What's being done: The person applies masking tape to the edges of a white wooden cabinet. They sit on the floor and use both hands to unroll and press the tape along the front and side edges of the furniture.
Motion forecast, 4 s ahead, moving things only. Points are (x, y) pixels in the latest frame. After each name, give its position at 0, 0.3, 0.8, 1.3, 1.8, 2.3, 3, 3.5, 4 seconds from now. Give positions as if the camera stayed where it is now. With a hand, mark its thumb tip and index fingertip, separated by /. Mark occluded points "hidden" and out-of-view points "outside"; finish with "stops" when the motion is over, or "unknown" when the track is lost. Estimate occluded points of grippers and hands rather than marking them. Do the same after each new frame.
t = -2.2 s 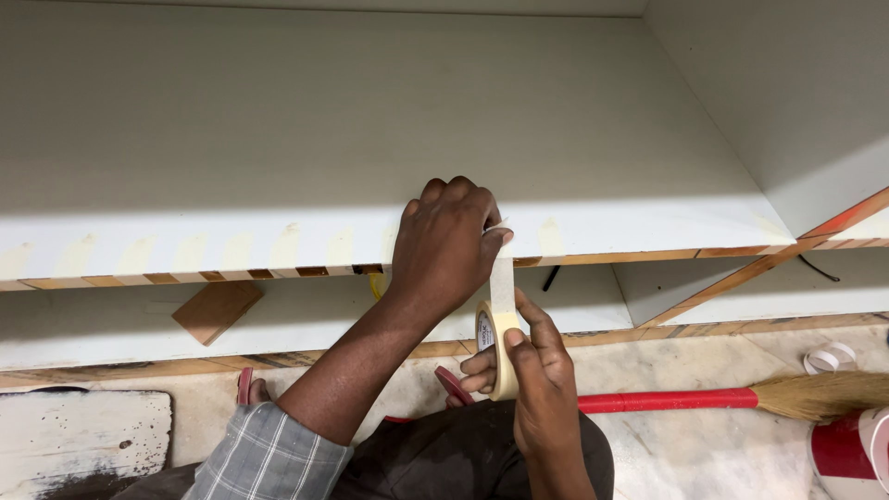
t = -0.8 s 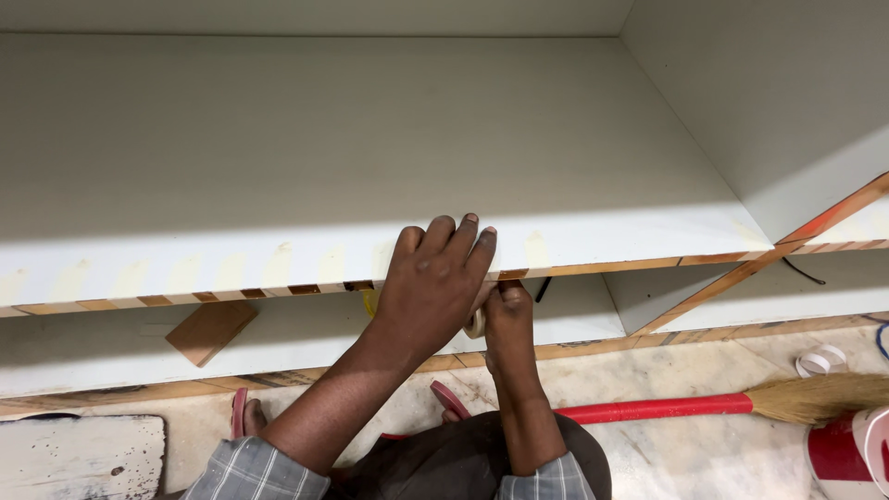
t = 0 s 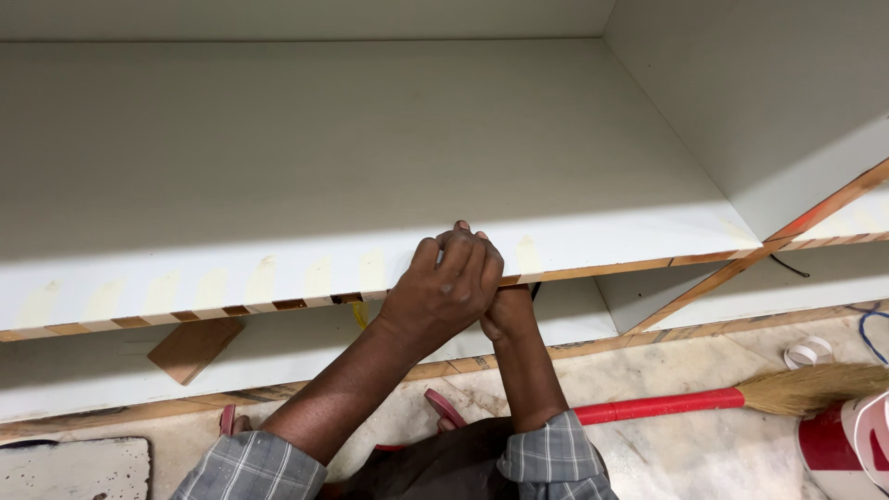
roll of cream masking tape: hidden hidden (488, 309) (475, 301) (548, 391) outside (576, 400) (597, 372) (567, 377)
left hand: (471, 252)/(471, 243) (474, 247)/(473, 250) (484, 310)/(463, 245) (518, 239)/(508, 187) (488, 328)/(473, 247) (444, 291)/(415, 236) (410, 291)/(389, 261) (597, 352)/(573, 326) (566, 245)/(546, 249)
right hand: (489, 241)/(467, 241) (486, 245)/(468, 247) (522, 271)/(502, 252) (532, 271)/(514, 246) (582, 380)/(577, 349) outside/(656, 451) (572, 392)/(586, 322) (581, 396)/(597, 306) (587, 352)/(577, 314)

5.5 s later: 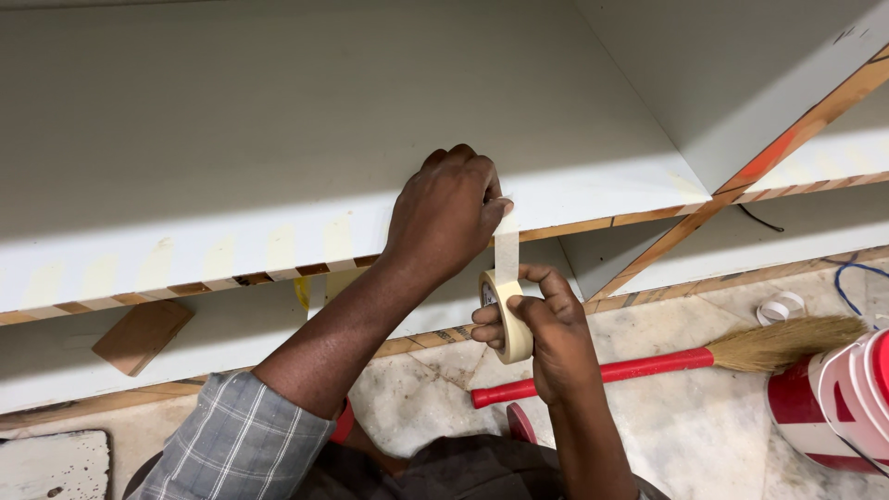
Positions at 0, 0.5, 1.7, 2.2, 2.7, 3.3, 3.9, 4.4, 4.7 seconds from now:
roll of cream masking tape: (506, 317) (494, 309) (493, 304) hidden hidden hidden (590, 310) (586, 315) (583, 313)
left hand: (505, 208)/(484, 204) (514, 189)/(484, 149) (489, 252)/(506, 216) (494, 257)/(501, 210) (492, 223)/(502, 187) (502, 211)/(500, 206) (517, 283)/(541, 222) (578, 273)/(610, 218) (627, 271)/(658, 210)
right hand: (517, 296)/(509, 272) (509, 262)/(504, 275) (507, 270)/(494, 272) (505, 249)/(494, 241) (510, 245)/(495, 238) (518, 208)/(499, 209) (619, 297)/(624, 285) (618, 301)/(622, 289) (614, 300)/(616, 287)

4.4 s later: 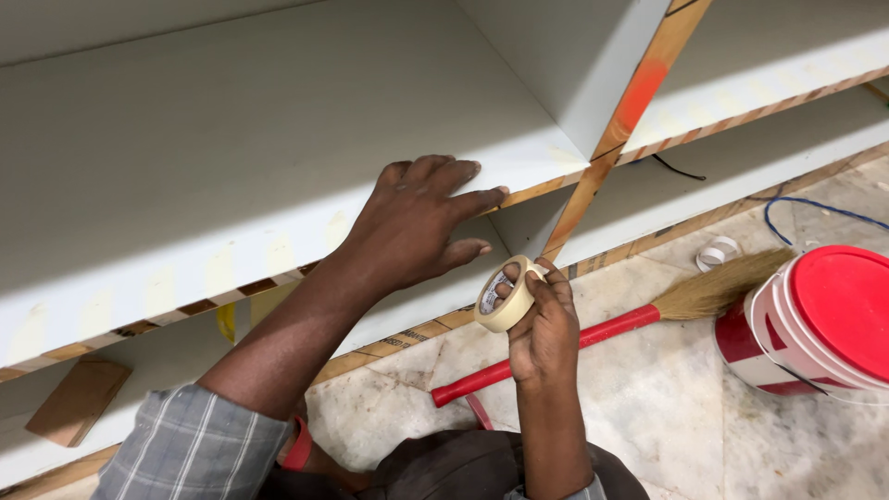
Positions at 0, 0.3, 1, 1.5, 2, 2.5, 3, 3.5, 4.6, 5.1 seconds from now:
roll of cream masking tape: (508, 293) (505, 292) (504, 294) (514, 297) (547, 287) (527, 295) (524, 294) (540, 296) (533, 304) (523, 306)
left hand: (478, 255)/(497, 195) (524, 243)/(542, 179) (481, 236)/(493, 194) (531, 238)/(540, 198) (496, 304)/(478, 306) (397, 366)/(398, 399) (427, 380)/(427, 383) (433, 330)/(428, 366) (513, 371)/(522, 303) (522, 387)/(527, 322)
right hand: (535, 274)/(539, 261) (530, 273)/(534, 260) (530, 275)/(533, 262) (540, 277)/(545, 263) (573, 276)/(583, 258) (545, 282)/(556, 262) (535, 279)/(549, 253) (536, 286)/(567, 255) (544, 313)/(573, 267) (550, 308)/(562, 275)

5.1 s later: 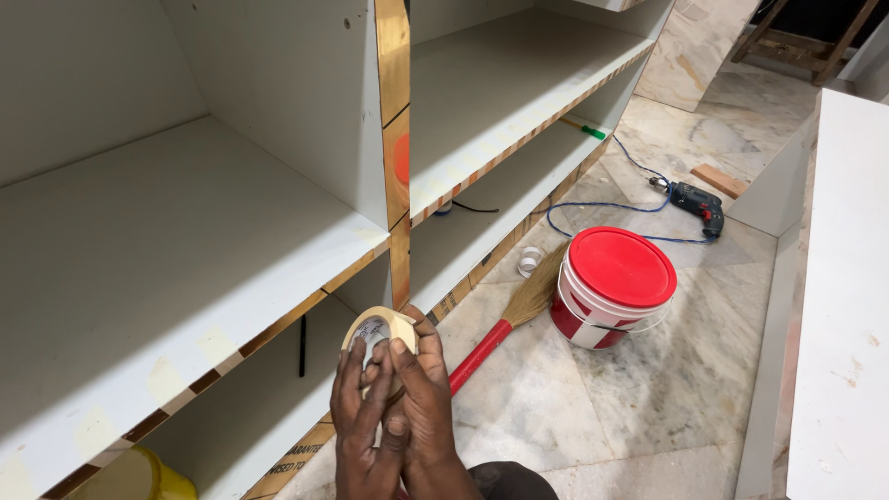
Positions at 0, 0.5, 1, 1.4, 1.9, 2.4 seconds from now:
roll of cream masking tape: (379, 347) (400, 351) (408, 337) (364, 367) (431, 330) (418, 326)
left hand: (399, 413)/(390, 359) (406, 426)/(414, 390) (389, 411)/(396, 383) (361, 409)/(381, 394) (408, 448)/(404, 437) (389, 454)/(384, 471)
right hand: (398, 340)/(404, 311) (412, 332)/(419, 317) (423, 361)/(436, 311) (376, 381)/(400, 327) (424, 337)/(453, 298) (396, 326)/(429, 297)

